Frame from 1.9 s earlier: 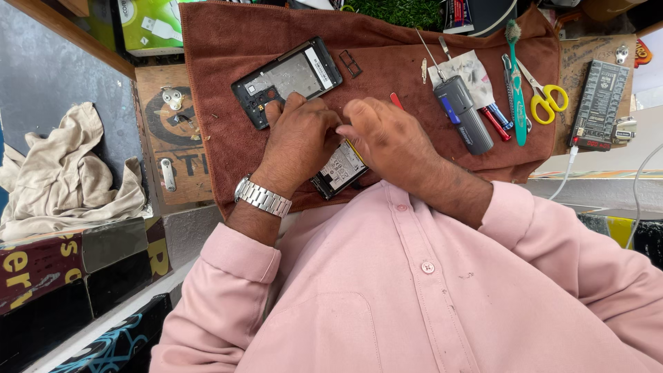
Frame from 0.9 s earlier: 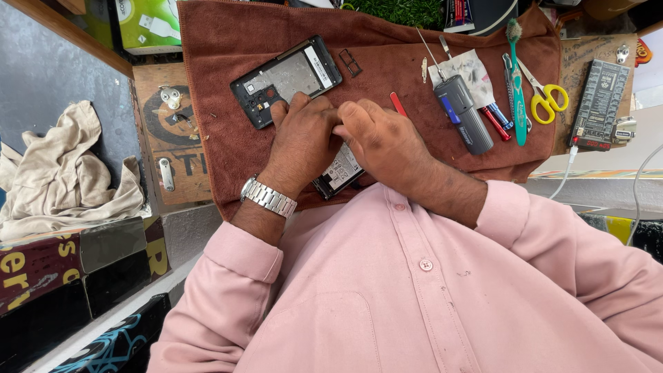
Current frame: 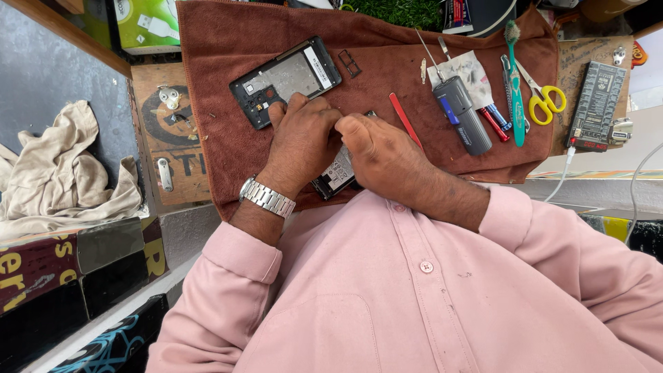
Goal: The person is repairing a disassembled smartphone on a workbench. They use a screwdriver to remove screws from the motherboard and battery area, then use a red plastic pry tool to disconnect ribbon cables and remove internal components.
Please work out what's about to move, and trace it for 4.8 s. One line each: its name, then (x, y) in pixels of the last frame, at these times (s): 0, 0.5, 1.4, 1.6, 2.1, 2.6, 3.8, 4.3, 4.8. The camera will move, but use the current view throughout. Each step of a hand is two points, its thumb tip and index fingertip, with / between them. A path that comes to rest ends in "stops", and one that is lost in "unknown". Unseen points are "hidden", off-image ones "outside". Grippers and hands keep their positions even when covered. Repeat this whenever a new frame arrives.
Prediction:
opened smartphone body with battery: (339, 169) (339, 169) (355, 156) (365, 151) (338, 148) (345, 145) stops
grey precision screwdriver: hidden hidden (401, 124) (402, 135) (420, 137) (417, 134) (392, 113) stops
left hand: (341, 134)/(340, 130) (338, 132)/(341, 122) (360, 143)/(359, 135) (373, 148)/(371, 138) (391, 158)/(392, 140) (377, 168)/(378, 128) (291, 119)/(301, 97) (294, 125)/(307, 106) (309, 122)/(309, 114)
right hand: (352, 139)/(343, 128) (347, 135)/(336, 120) (391, 131)/(408, 109) (395, 143)/(414, 123) (410, 142)/(421, 127) (409, 138)/(421, 116) (391, 101)/(395, 98) (399, 97)/(397, 71) (391, 99)/(392, 93)

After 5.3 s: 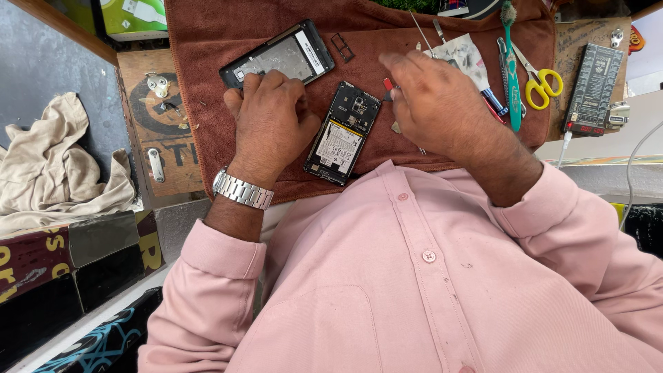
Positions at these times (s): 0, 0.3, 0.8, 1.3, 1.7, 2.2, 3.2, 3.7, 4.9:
grey precision screwdriver: (388, 96) (391, 94) (389, 97) (407, 91) (423, 85) (432, 85) stops
tiny square camera module: hidden hidden (319, 99) (329, 98) hidden hidden hidden (354, 116) (355, 119)
left hand: (306, 117)/(298, 108) (300, 102)/(290, 98) (312, 99)/(305, 97) (326, 108)/(324, 94) (335, 110)/(337, 98) (358, 127)/(359, 117) (360, 137)/(361, 124) (346, 159)/(352, 135) (358, 167)/(355, 127)
right hand: (390, 90)/(386, 58) (399, 91)/(394, 59) (394, 94)/(393, 85) (388, 80)/(392, 80) (422, 88)/(427, 83) (399, 117)/(397, 99) (370, 128)/(359, 108) (367, 121)/(352, 105) (365, 124)/(351, 111)

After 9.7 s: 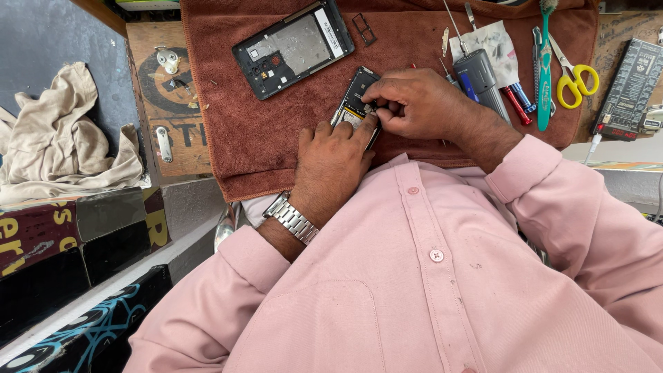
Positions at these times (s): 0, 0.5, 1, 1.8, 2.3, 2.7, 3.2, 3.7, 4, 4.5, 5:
small metal bracket plate: hidden hidden hidden hidden (423, 119) (423, 119) (393, 110) (384, 118) (386, 119) (392, 135) (371, 124)
left hand: (371, 157)/(370, 117) (371, 154)/(368, 115) (370, 154)/(364, 122) (272, 65)/(267, 80) (303, 76)/(284, 95) (367, 138)/(334, 92) (378, 138)/(348, 79) (375, 132)/(369, 123) (378, 135)/(373, 129) (380, 141)/(372, 131) (360, 115)/(355, 120)
right hand: (381, 112)/(368, 99) (379, 112)/(367, 100) (380, 113)/(366, 100) (390, 94)/(392, 89) (459, 68)/(463, 57) (451, 58)/(452, 35) (408, 105)/(397, 101) (400, 114)/(390, 106) (394, 123)/(387, 122) (393, 133)/(389, 130) (385, 137)/(384, 128)

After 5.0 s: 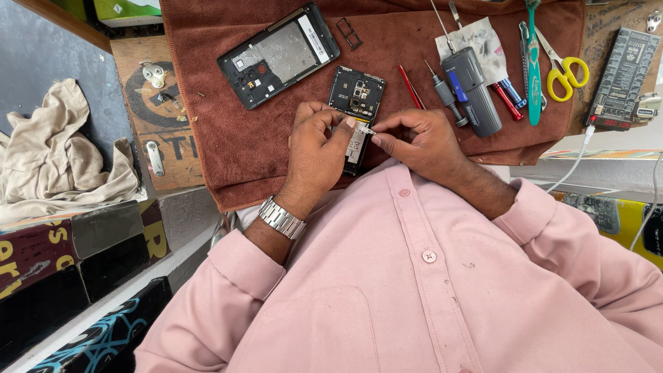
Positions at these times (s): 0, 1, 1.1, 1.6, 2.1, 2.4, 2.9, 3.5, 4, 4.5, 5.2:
small metal bracket plate: (364, 130) (362, 113) (363, 113) (364, 131) (370, 126) (364, 130) (363, 118) stops
left hand: (352, 121)/(347, 126) (351, 139)/(344, 132) (352, 139)/(345, 132) (358, 127)/(354, 124) (363, 133)/(366, 125) (349, 123)/(359, 110) (345, 134)/(336, 128) (347, 134)/(339, 127) (347, 137)/(345, 120) (350, 138)/(356, 115) (350, 138)/(357, 114)
right hand: (377, 142)/(376, 132) (377, 121)/(379, 119) (377, 121)/(381, 120) (376, 144)/(375, 135) (380, 130)/(377, 119) (377, 135)/(378, 127) (374, 126)/(379, 123) (374, 120)/(379, 120) (374, 120)/(379, 120) (380, 117)/(380, 111) (375, 114)/(381, 111)

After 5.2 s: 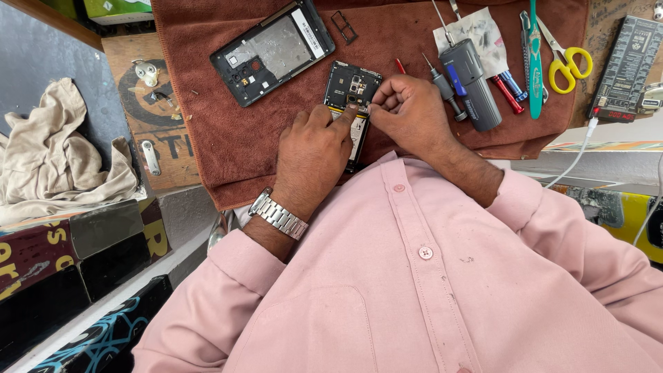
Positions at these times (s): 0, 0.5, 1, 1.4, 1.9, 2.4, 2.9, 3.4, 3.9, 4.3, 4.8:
right hand: (370, 108)/(376, 106) (374, 107)/(378, 104) (375, 106)/(380, 102) (374, 113)/(380, 105) (373, 114)/(379, 108) (373, 116)/(377, 111) (381, 123)/(379, 119) (386, 112)/(383, 107) (378, 124)/(369, 114) stops

